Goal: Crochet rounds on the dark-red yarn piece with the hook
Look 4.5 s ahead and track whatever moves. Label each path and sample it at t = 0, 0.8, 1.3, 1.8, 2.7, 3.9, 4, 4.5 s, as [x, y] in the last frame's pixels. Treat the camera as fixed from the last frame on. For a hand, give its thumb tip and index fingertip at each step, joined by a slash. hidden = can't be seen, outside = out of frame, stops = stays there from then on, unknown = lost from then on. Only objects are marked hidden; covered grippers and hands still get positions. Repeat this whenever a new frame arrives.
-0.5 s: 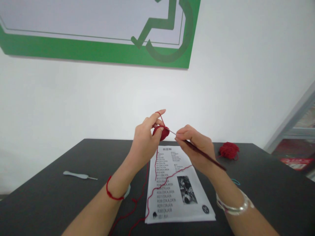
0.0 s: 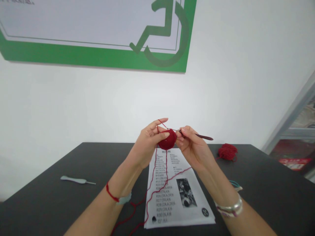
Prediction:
dark-red crocheted piece: [167, 140] [167, 143] [160, 146] [159, 151] [167, 141] [166, 140] [166, 139] [166, 137]
crochet hook with dark-red handle: [192, 134] [197, 139] [202, 139] [199, 138] [204, 138] [201, 153] [196, 159] [199, 149]
left hand: [171, 134]/[169, 120] [171, 135]/[169, 121] [167, 139]/[170, 125] [169, 146]/[174, 133] [171, 135]/[169, 122] [170, 132]/[167, 118] [169, 132]/[166, 118] [166, 130]/[163, 117]
right hand: [180, 129]/[185, 135] [178, 136]/[181, 137] [182, 139]/[187, 139] [185, 141]/[191, 141] [183, 134]/[188, 137] [179, 140]/[181, 144] [177, 143]/[177, 149] [176, 137]/[176, 141]

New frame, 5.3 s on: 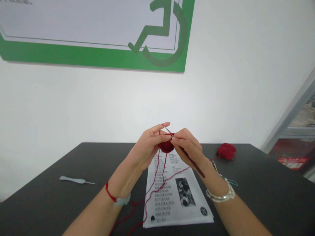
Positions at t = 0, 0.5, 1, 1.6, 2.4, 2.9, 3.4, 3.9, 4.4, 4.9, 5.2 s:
dark-red crocheted piece: [167, 144] [160, 137] [167, 143] [162, 141] [161, 144] [166, 142] [165, 141] [165, 139] [168, 145] [164, 137] [163, 138]
crochet hook with dark-red handle: [188, 156] [182, 156] [194, 136] [196, 140] [199, 136] [198, 135] [205, 142] [198, 153] [187, 158] [194, 153] [202, 143]
left hand: [173, 136]/[171, 123] [160, 131]/[161, 113] [171, 135]/[170, 119] [168, 134]/[166, 119] [170, 138]/[170, 125] [170, 135]/[168, 122] [169, 133]/[167, 122] [167, 132]/[166, 121] [174, 137]/[172, 125] [162, 131]/[163, 117] [162, 132]/[168, 122]
right hand: [172, 143]/[169, 148] [170, 145]/[170, 152] [179, 133]/[183, 137] [178, 137]/[182, 139] [185, 137]/[190, 138] [184, 131]/[188, 135] [180, 136]/[185, 139] [175, 140]/[176, 143] [172, 143]/[169, 149] [174, 139]/[176, 143] [178, 137]/[183, 139]

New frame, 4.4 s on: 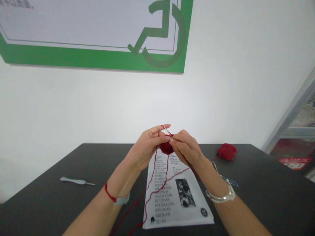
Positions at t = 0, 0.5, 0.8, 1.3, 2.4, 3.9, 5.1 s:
dark-red crocheted piece: [167, 146] [163, 137] [161, 139] [167, 142] [154, 149] [162, 141] [160, 138]
crochet hook with dark-red handle: [186, 158] [192, 153] [200, 144] [184, 157] [201, 142] [197, 153] [188, 157]
left hand: [172, 138]/[171, 126] [161, 131]/[162, 118] [161, 133]/[167, 122] [173, 136]/[169, 121] [164, 144]/[170, 135] [165, 133]/[166, 123] [159, 132]/[162, 120]
right hand: [171, 144]/[167, 150] [173, 140]/[174, 144] [176, 138]/[181, 139] [170, 141]/[170, 143] [182, 145]/[188, 145] [173, 141]/[176, 144] [172, 144]/[171, 150]

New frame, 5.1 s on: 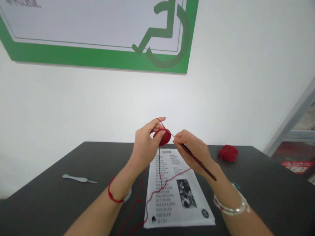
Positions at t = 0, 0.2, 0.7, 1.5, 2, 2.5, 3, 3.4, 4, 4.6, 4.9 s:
dark-red crocheted piece: [164, 137] [163, 137] [171, 144] [161, 146] [159, 150] [169, 142] [168, 141] [167, 139] [170, 144] [166, 137] [163, 136]
crochet hook with dark-red handle: [193, 157] [202, 149] [191, 156] [205, 141] [204, 140] [204, 138] [208, 143] [201, 156] [190, 159] [204, 140] [201, 152]
left hand: [163, 131]/[167, 120] [162, 132]/[169, 122] [177, 137]/[175, 124] [170, 139]/[172, 126] [170, 145]/[175, 135] [173, 136]/[172, 123] [173, 134]/[171, 121] [170, 133]/[168, 121] [176, 137]/[175, 127] [165, 132]/[169, 118] [163, 132]/[169, 120]
right hand: [176, 144]/[176, 149] [180, 140]/[182, 143] [174, 142]/[175, 145] [183, 141]/[188, 141] [188, 143]/[193, 143] [186, 135]/[191, 137] [182, 137]/[188, 139] [178, 140]/[179, 143] [175, 144]/[172, 149] [181, 134]/[185, 138] [179, 143]/[180, 146]

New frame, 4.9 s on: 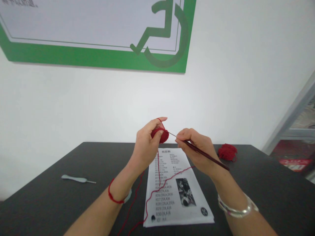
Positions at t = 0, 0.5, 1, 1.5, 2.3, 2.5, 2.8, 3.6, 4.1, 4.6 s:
dark-red crocheted piece: [161, 136] [169, 142] [162, 141] [156, 148] [171, 144] [174, 145] [173, 146] [175, 146] [171, 144] [172, 145]
crochet hook with dark-red handle: [199, 151] [195, 153] [201, 140] [205, 142] [201, 137] [199, 138] stops
left hand: [161, 131]/[167, 119] [175, 136]/[171, 120] [169, 134]/[167, 120] [166, 143]/[172, 131] [175, 137]/[172, 124] [177, 138]/[173, 125] [177, 138]/[173, 126] [176, 137]/[176, 127] [174, 136]/[172, 125] [174, 136]/[174, 127]
right hand: [177, 142]/[178, 145] [174, 140]/[176, 141] [181, 136]/[186, 137] [184, 145]/[189, 144] [181, 131]/[183, 133] [181, 133]/[180, 136] [177, 139]/[182, 135] [181, 137]/[186, 134] [177, 139]/[181, 135] [178, 139]/[182, 135]

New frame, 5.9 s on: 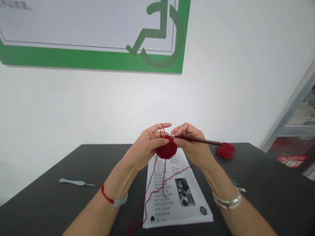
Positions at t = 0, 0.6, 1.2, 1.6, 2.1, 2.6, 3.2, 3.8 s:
dark-red crocheted piece: [166, 147] [169, 147] [167, 145] [165, 145] [164, 145] [164, 145] [164, 145] [162, 142]
crochet hook with dark-red handle: [195, 140] [197, 138] [196, 140] [195, 136] [202, 138] [203, 141] [190, 155] [181, 157]
left hand: [172, 141]/[172, 126] [174, 140]/[172, 126] [169, 136]/[167, 121] [168, 136]/[165, 122] [168, 136]/[165, 122] [168, 135]/[164, 122] [168, 136]/[163, 122] [165, 134]/[161, 119]
right hand: [172, 141]/[176, 137] [174, 139]/[179, 136] [174, 139]/[179, 137] [176, 136]/[182, 136] [179, 138]/[187, 138] [178, 138]/[184, 140] [172, 144]/[173, 151] [168, 142]/[168, 152]

